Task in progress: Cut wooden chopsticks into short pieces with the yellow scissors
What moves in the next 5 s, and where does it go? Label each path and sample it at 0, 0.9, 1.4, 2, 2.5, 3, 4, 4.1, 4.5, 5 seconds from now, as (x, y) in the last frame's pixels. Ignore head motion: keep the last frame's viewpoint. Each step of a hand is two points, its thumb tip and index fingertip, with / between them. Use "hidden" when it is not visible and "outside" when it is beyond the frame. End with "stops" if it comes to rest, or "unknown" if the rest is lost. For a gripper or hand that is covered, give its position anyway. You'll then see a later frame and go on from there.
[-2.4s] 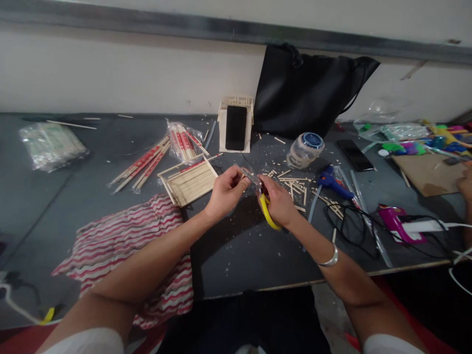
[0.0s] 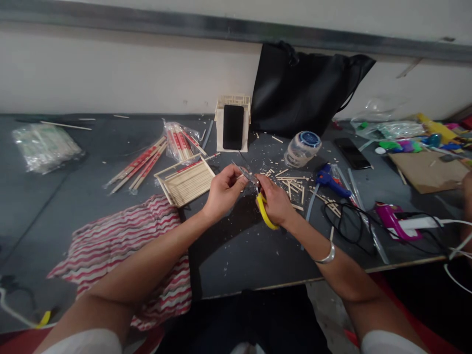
wooden chopstick piece: (243, 176) (243, 178) (244, 176) (242, 171) (237, 172) (235, 171) (233, 172) (232, 172) (237, 171) (233, 171)
left hand: (251, 176)/(244, 180) (249, 177)/(244, 186) (250, 176)/(245, 184) (249, 171)/(248, 170) (246, 173)/(239, 169) (245, 175)/(235, 169) (245, 177)/(234, 171) (245, 177)/(234, 171) stops
right hand: (256, 197)/(249, 178) (255, 199)/(247, 178) (256, 198)/(248, 182) (260, 189)/(254, 174) (260, 191)/(250, 174) (259, 192)/(250, 174) (260, 192)/(249, 175) (260, 192)/(249, 174) (263, 190)/(252, 173) (259, 192)/(249, 176)

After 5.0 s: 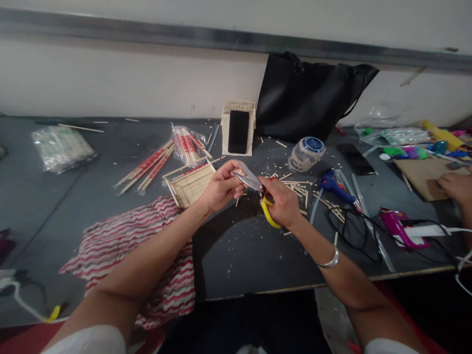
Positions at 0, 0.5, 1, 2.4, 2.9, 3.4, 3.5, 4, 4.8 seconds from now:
yellow-handled scissors: (263, 194) (263, 194) (268, 188) (272, 181) (273, 181) (271, 182) (271, 182) (271, 182) (290, 175)
left hand: (249, 178)/(242, 171) (248, 179)/(242, 171) (245, 167)/(243, 167) (237, 179)/(238, 177) (234, 181)/(229, 182) (230, 183)/(234, 183) (234, 186)/(238, 188) (232, 185)/(234, 184) (237, 204)/(231, 202)
right hand: (263, 195)/(253, 179) (265, 194)/(254, 180) (269, 189)/(260, 176) (272, 182)/(269, 172) (273, 183)/(268, 172) (272, 185)/(267, 173) (273, 185)/(267, 173) (272, 185)/(267, 174) (282, 177)/(283, 166)

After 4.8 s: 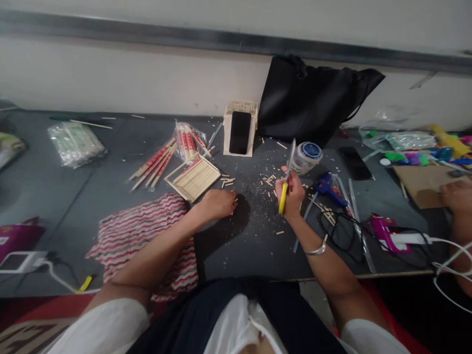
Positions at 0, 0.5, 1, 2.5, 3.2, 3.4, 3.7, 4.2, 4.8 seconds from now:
yellow-handled scissors: (286, 179) (296, 174) (302, 169) (303, 181) (282, 187) (280, 188) (284, 186) (281, 187) (279, 190)
thin wooden chopstick length: hidden hidden hidden (286, 187) (264, 197) (257, 185) (261, 192) (260, 195) (258, 187)
left hand: (235, 203)/(230, 200) (229, 197)/(227, 198) (231, 183)/(227, 179) (258, 191)/(257, 192) (268, 204)/(265, 205) (260, 194)/(257, 195) (264, 200)/(259, 202) (261, 196)/(254, 198) (252, 182)/(248, 182)
right hand: (279, 181)/(281, 170) (285, 177)/(287, 166) (297, 173)/(303, 159) (288, 186)/(291, 172) (265, 193)/(270, 176) (267, 191)/(272, 177) (268, 189)/(275, 174) (263, 192)/(270, 177) (262, 195)/(269, 180)

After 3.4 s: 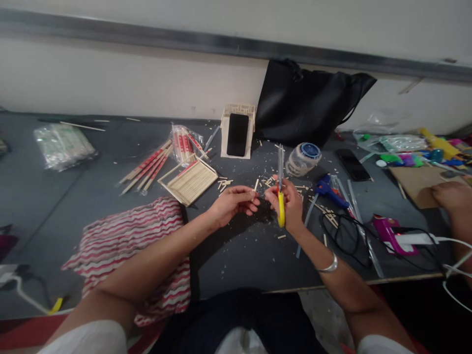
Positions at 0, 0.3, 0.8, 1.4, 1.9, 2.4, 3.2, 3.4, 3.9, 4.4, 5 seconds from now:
yellow-handled scissors: (280, 189) (284, 187) (282, 187) (279, 191) (273, 195) (266, 195) stops
thin wooden chopstick length: (256, 186) (260, 193) (260, 197) (257, 188) (257, 190) (251, 187) stops
left hand: (260, 195)/(257, 197) (264, 201)/(258, 204) (261, 197)/(253, 200) (251, 182)/(247, 182) (264, 196)/(260, 195) (256, 189)/(254, 190) (260, 194)/(258, 196) (259, 194)/(256, 195) (258, 194)/(257, 195) (258, 193)/(258, 195) (258, 191)/(254, 193)
right hand: (267, 192)/(271, 177) (268, 190)/(274, 174) (263, 193)/(269, 178) (261, 196)/(268, 181) (254, 202)/(263, 185) stops

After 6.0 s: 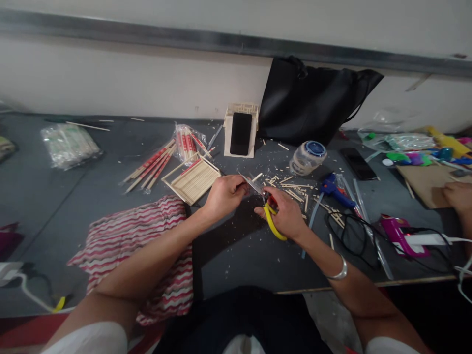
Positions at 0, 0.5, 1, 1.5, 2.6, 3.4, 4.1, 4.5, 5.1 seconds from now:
yellow-handled scissors: (266, 202) (266, 201) (266, 202) (272, 200) (269, 206) (268, 206) (267, 204) (282, 195) (266, 203)
thin wooden chopstick length: (254, 179) (255, 180) (255, 181) (260, 179) (260, 183) (260, 183) (258, 181) (263, 193) (260, 201)
left hand: (242, 186)/(246, 195) (241, 187)/(245, 195) (244, 188)/(246, 196) (251, 180)/(250, 182) (257, 188)/(254, 192) (254, 188)/(253, 194) (255, 187)/(252, 193) (253, 192)/(253, 199) (253, 204)/(255, 210)
right hand: (253, 207)/(259, 192) (253, 207)/(258, 191) (256, 204)/(257, 191) (268, 201)/(263, 194) (265, 203)/(259, 195) (267, 205)/(260, 195) (268, 207)/(260, 195) (272, 196)/(270, 184) (265, 205)/(257, 195)

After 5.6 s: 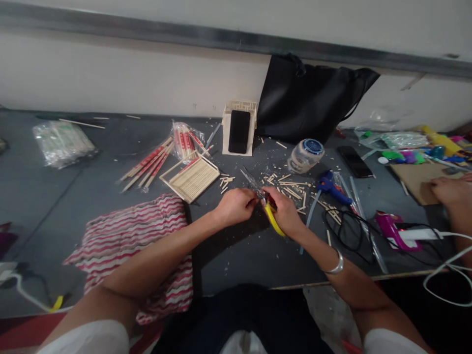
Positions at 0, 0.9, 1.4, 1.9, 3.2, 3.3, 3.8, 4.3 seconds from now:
yellow-handled scissors: (264, 202) (276, 191) (271, 197) (270, 197) (266, 199) stops
thin wooden chopstick length: (257, 200) (254, 181) (248, 179) stops
left hand: (253, 201)/(254, 206) (258, 182)/(258, 186) (257, 180)/(249, 184) (257, 183)/(252, 184) (256, 180)/(245, 194) (256, 181)/(245, 194) (253, 185)/(248, 191) (255, 183)/(241, 194)
right hand: (265, 203)/(256, 193) (272, 191)/(269, 183) (274, 196)/(263, 187) (274, 196)/(262, 187) (271, 200)/(260, 194) (271, 199)/(260, 192) (271, 199)/(259, 190) (269, 201)/(260, 196)

